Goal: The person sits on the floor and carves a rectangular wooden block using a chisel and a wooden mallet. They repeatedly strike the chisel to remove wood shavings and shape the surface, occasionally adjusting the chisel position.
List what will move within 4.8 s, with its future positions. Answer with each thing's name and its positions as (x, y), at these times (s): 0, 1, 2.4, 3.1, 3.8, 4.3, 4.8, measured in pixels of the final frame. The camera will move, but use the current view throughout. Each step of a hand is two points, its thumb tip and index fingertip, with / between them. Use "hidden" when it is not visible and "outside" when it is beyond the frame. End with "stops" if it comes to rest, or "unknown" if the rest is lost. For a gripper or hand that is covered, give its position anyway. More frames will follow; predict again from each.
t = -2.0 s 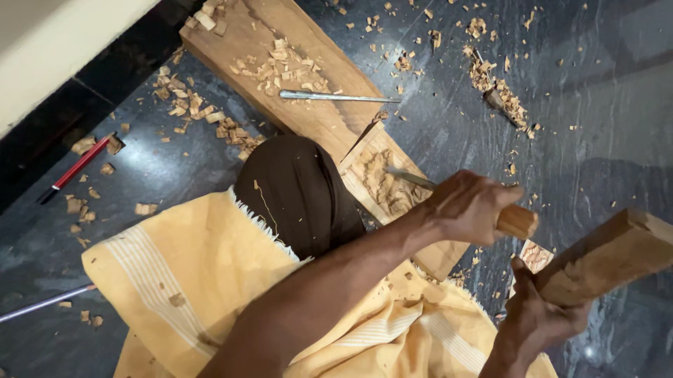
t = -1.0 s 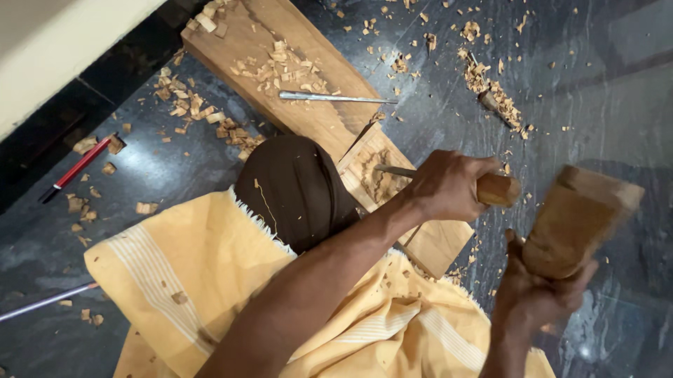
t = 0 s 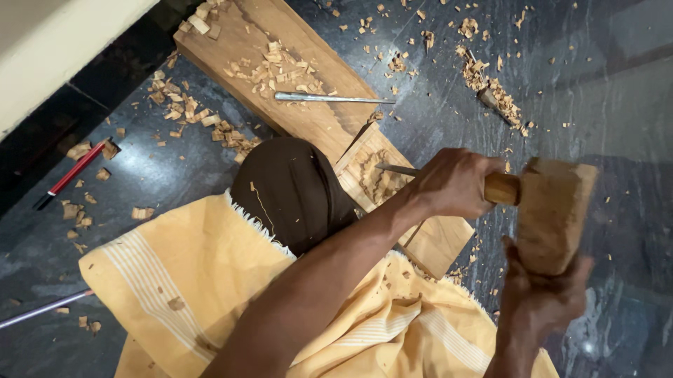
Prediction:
large chisel with light wooden handle: (448, 178) (445, 178) (467, 235) (453, 206) (446, 204) (440, 206) (449, 212)
wooden mallet: (551, 223) (611, 258) (550, 286) (480, 284) (506, 287) (518, 271) (533, 282)
left hand: (485, 201)/(496, 180) (490, 197)/(493, 176) (505, 283)/(503, 256) (481, 233)/(508, 211) (477, 230)/(486, 217) (470, 220)/(480, 223) (483, 234)/(499, 249)
right hand: (561, 245)/(563, 244) (534, 260)/(601, 257) (485, 291)/(515, 287) (456, 286)/(450, 289) (468, 287)/(470, 293) (457, 271)/(470, 276) (476, 281)/(490, 288)

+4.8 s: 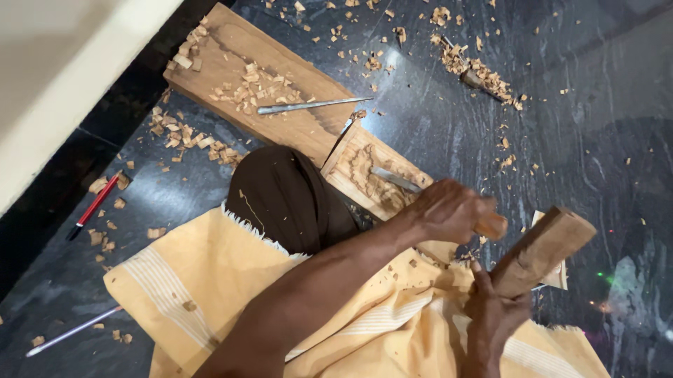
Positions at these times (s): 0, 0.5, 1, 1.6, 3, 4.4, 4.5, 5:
large chisel with light wooden handle: (439, 198) (436, 193) (434, 190) (425, 184) (434, 180) stops
wooden mallet: (536, 257) (571, 263) (538, 245) (520, 240) (543, 227) (562, 236) (564, 238) (522, 222)
left hand: (474, 215)/(493, 228) (461, 208)/(472, 203) (460, 203)/(477, 197) (456, 195)/(477, 183) (468, 192)/(481, 184) (474, 198)/(485, 190) (468, 197)/(486, 184) (464, 192)/(483, 185)
right hand: (478, 264)/(495, 270) (495, 258)/(511, 268) (467, 255)/(479, 257) (464, 249)/(485, 252) (478, 244)/(510, 246) (488, 246)/(525, 246) (488, 248)/(526, 247) (474, 242)/(508, 241)

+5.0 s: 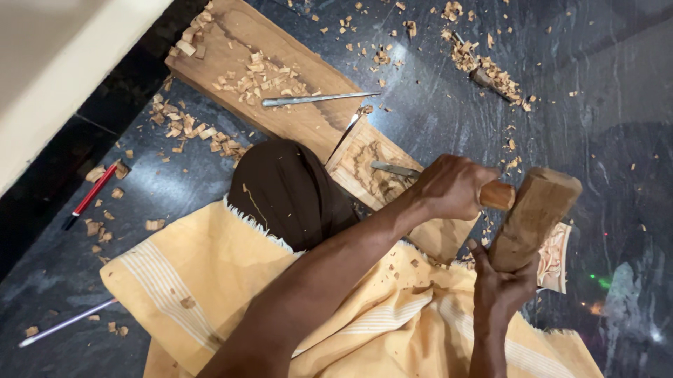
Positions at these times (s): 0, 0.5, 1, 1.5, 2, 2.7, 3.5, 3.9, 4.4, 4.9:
wooden mallet: (529, 225) (569, 239) (531, 218) (562, 245) (557, 239) (530, 221) (577, 247) (578, 244) (591, 249) (542, 215)
left hand: (471, 193)/(490, 185) (473, 194)/(488, 187) (470, 192)/(487, 186) (472, 211)/(491, 203) (477, 206)/(490, 196) (471, 196)/(483, 190) (475, 221)/(486, 218) (474, 208)/(485, 201) (480, 204)/(497, 193) (479, 198)/(489, 188)
right hand: (480, 243)/(514, 243) (491, 240)/(519, 245) (480, 235)/(509, 244) (492, 253)/(529, 252) (484, 247)/(510, 249) (483, 241)/(511, 249) (504, 254)/(539, 254) (500, 252)/(540, 253) (504, 249)/(543, 255) (487, 234)/(521, 233)

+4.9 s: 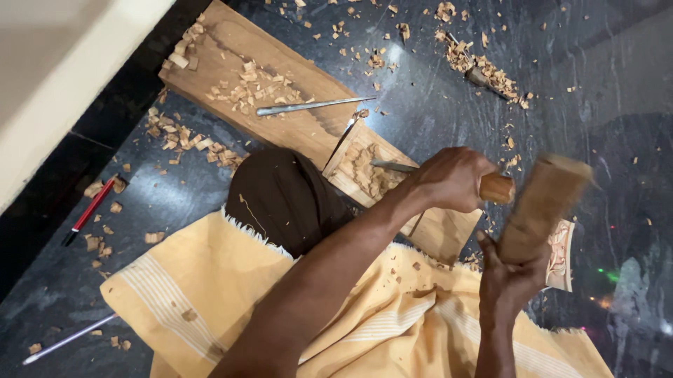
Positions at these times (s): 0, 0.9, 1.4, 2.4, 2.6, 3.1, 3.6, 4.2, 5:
large chisel with light wooden handle: (443, 176) (470, 177) (327, 104) (406, 84) (421, 92) (426, 88) (284, 118) (236, 91) (262, 101)
wooden mallet: (539, 213) (481, 241) (480, 238) (490, 223) (490, 219) (490, 217) (487, 220) (499, 232) (488, 234)
long wooden block with carved panel: (321, 136) (321, 136) (326, 153) (346, 145) stops
left hand: (476, 199)/(485, 188) (516, 201)/(537, 173) (337, 31)/(329, 25) (439, 22)/(422, 32) (465, 36)/(445, 44) (470, 29)/(454, 47) (334, 115)/(331, 83) (277, 88)/(276, 58) (107, 211)/(84, 204)
right hand: (485, 235)/(519, 232) (448, 263)/(463, 255) (444, 251)/(462, 243) (450, 246)/(469, 243) (451, 243)/(469, 240) (452, 242)/(467, 239) (448, 240)/(461, 238) (455, 243)/(470, 239) (442, 245)/(463, 243)

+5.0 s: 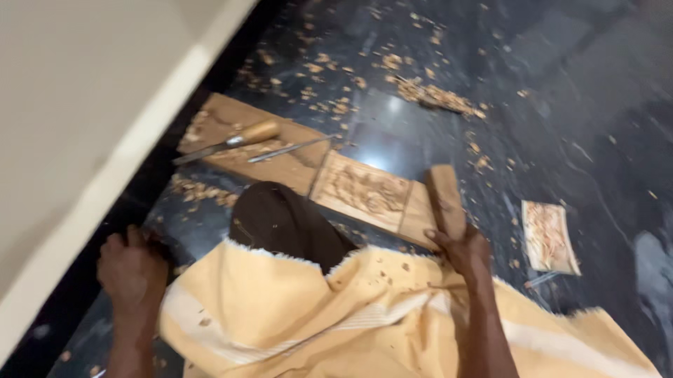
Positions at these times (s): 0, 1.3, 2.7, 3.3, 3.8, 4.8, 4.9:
wooden mallet: (447, 205) (490, 223) (490, 223) (490, 223) (498, 230) stops
small chisel with dark handle: (440, 105) (440, 105) (406, 161) (392, 164) (366, 145) stops
left hand: (161, 237)/(148, 235) (356, 241)/(347, 237) (403, 171)/(402, 161) (397, 164)/(398, 159) (371, 152)/(372, 140) (366, 156)/(370, 151) (366, 156)/(369, 153)
right hand: (431, 234)/(456, 231) (390, 267)/(396, 256) (406, 172)/(407, 167) (429, 215)/(440, 196) (485, 247)/(507, 241) (482, 245)/(507, 234) (482, 246)/(507, 233)

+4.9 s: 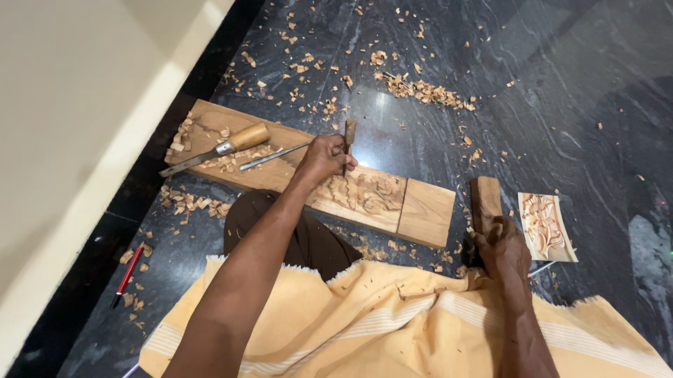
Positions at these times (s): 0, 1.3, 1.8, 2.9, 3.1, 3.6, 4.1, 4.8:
wooden mallet: (488, 217) (488, 216) (449, 116) (489, 92) (473, 95) (391, 116) (388, 127) (382, 129)
right hand: (473, 235)/(497, 220) (473, 232)/(504, 219) (435, 160)/(448, 146) (436, 138)/(476, 121) (428, 140)/(467, 123) (409, 151)/(424, 132) (413, 155)/(423, 138) (418, 144)/(424, 149)

